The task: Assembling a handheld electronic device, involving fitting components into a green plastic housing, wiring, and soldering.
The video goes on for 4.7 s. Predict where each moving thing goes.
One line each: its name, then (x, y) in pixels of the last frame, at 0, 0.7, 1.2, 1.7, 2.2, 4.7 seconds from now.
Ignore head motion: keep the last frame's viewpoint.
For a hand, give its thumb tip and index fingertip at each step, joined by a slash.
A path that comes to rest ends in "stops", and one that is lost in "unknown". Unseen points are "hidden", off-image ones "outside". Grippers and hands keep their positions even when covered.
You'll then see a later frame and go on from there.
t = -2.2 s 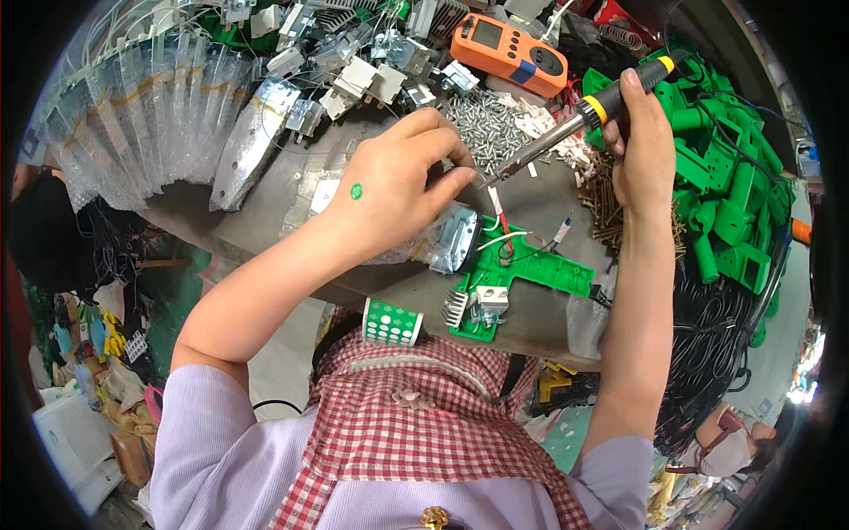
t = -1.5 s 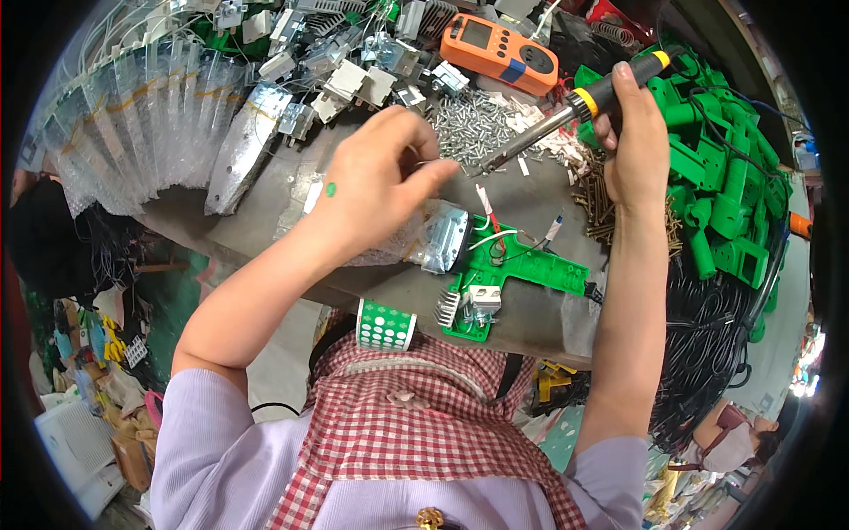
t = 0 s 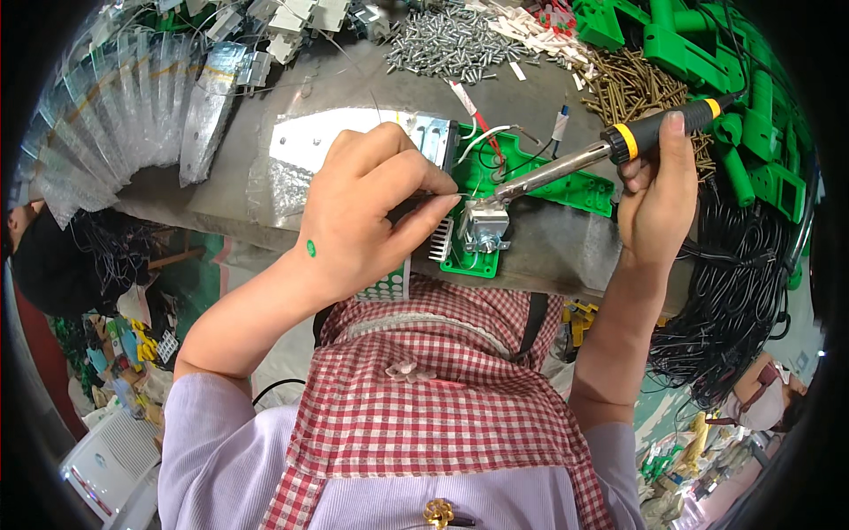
thin silver solder wire: (370, 95) (304, 73) (310, 87) (307, 98) (275, 99) (257, 101)
left hand: (429, 200)/(432, 187) (411, 152)/(425, 114) (454, 168)/(470, 157) (462, 185)/(468, 168) (460, 188)/(470, 173) (465, 189)/(476, 173)
right hand: (678, 119)/(648, 125) (676, 119)/(645, 128) (669, 122)/(637, 130) (664, 121)/(633, 130) (673, 138)/(640, 141) unknown

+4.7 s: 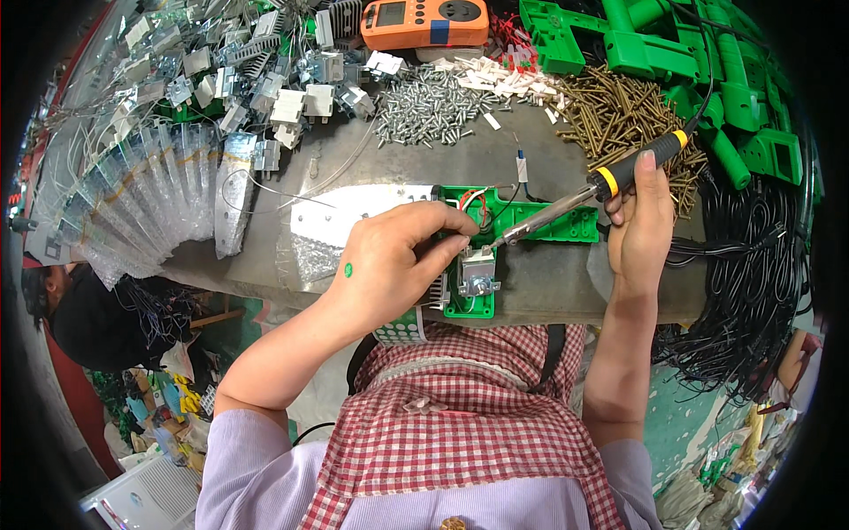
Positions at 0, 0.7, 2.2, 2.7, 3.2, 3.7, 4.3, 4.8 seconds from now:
thin silver solder wire: (272, 189) (271, 190) (353, 169) (328, 180) (321, 180) (314, 181) (303, 189) (303, 190)
left hand: (458, 242)/(465, 226) (450, 246)/(461, 229) (440, 252)/(446, 247) (461, 246)/(460, 170) (482, 204)/(496, 196) (458, 234)/(464, 222) stops

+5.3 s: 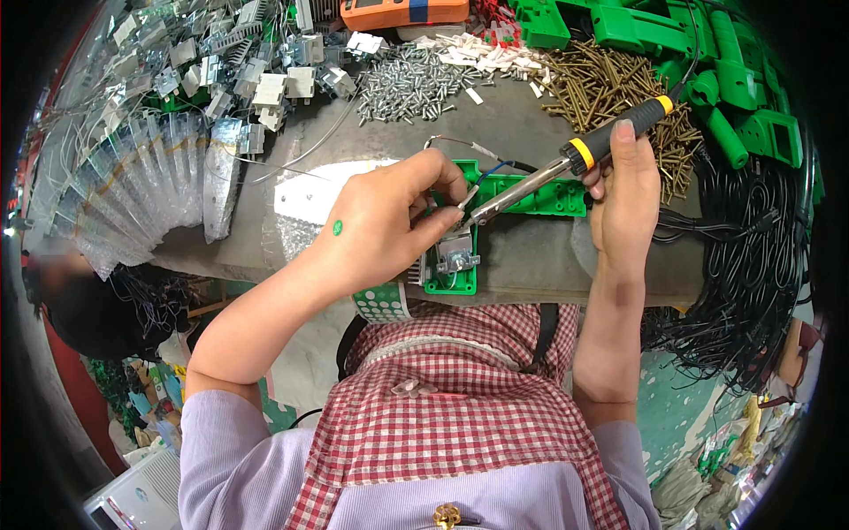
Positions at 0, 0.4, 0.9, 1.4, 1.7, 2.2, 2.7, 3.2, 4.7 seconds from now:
black and yellow soldering iron: (580, 155) (584, 155) (581, 161) (659, 59) outside outside stops
thin silver solder wire: (284, 168) (285, 168) (283, 170) (278, 166) (267, 173) (270, 171) (277, 169) (280, 168) (286, 169)
left hand: (444, 216)/(441, 196) (447, 214)/(447, 194) (451, 216)/(449, 195) (454, 222)/(450, 199) (460, 227)/(457, 207) (457, 223)/(456, 205) (452, 218)/(454, 197) (452, 214)/(454, 193) (451, 211)/(457, 189)
right hand: (624, 122)/(599, 137) (628, 124)/(603, 140) (629, 131)/(602, 145) (706, 67)/(684, 65) outside outside/(520, 11) (467, 145)/(472, 138) (467, 135)/(468, 122) (467, 146)/(471, 143)

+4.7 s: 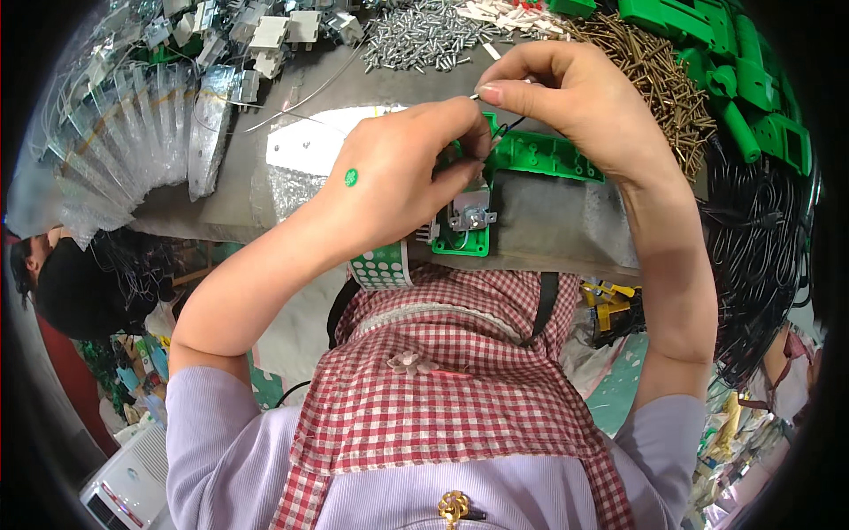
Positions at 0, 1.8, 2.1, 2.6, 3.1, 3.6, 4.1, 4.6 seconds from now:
thin silver solder wire: (283, 111) (278, 110) (281, 107) (279, 108) (316, 93) (309, 101) stops
left hand: (463, 165)/(472, 141) (484, 125)/(477, 108) (473, 134)/(479, 118) (435, 172)/(460, 162) (435, 166)/(448, 155) (428, 179)/(445, 173) (445, 163)/(472, 149) (441, 173)/(456, 155)
right hand: (488, 96)/(489, 95) (523, 121)/(526, 102) (517, 127)/(513, 115) (513, 122)/(506, 89) (450, 235)/(484, 182) (446, 239)/(481, 191) stops

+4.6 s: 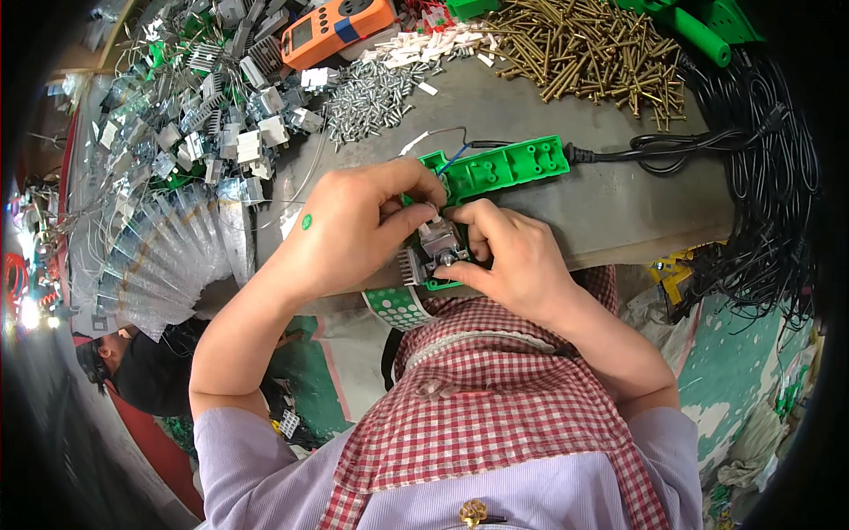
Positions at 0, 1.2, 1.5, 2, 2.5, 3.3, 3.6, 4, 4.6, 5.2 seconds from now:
thin silver solder wire: (293, 201) (294, 200) (282, 211) (275, 211) (274, 214) (284, 201) (281, 206) (280, 205) (280, 202) (288, 201)
green plastic housing with wiring and metal plate: (455, 182) (461, 180) (453, 187) (434, 187) (430, 190) (414, 219) (419, 214) (427, 214) stops
left hand: (417, 221)/(424, 201) (428, 220)/(433, 204) (433, 239)/(438, 212) (500, 245)/(531, 194) (485, 249)/(508, 199) (459, 287)/(443, 255) (463, 292)/(448, 263) (452, 296)/(446, 265) (455, 298)/(435, 251) (462, 298)/(445, 249)
right hand: (443, 274)/(463, 222) (445, 277)/(465, 223) (488, 252)/(505, 202) (580, 177)/(554, 139) (572, 143)/(553, 113) (459, 191)/(437, 191) (460, 219)/(444, 218) (464, 223)/(449, 225) (463, 219)/(446, 221) (455, 209)/(444, 201)

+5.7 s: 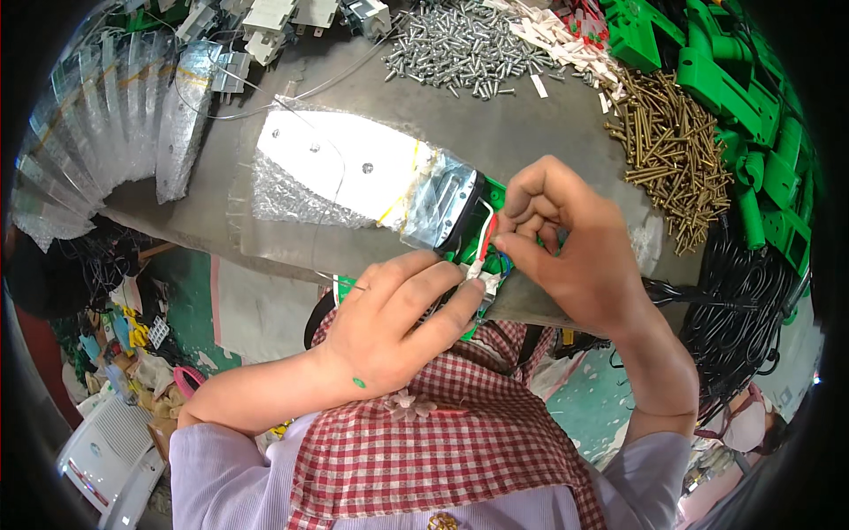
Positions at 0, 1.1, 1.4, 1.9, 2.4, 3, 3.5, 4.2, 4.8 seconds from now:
right hand: (504, 238)/(509, 217) (504, 262)/(484, 225) (510, 255)/(499, 225) (518, 265)/(499, 231) (498, 242)/(494, 208) (491, 247)/(490, 224) (503, 239)/(495, 185) (566, 207)/(536, 194) (521, 217)/(491, 210)

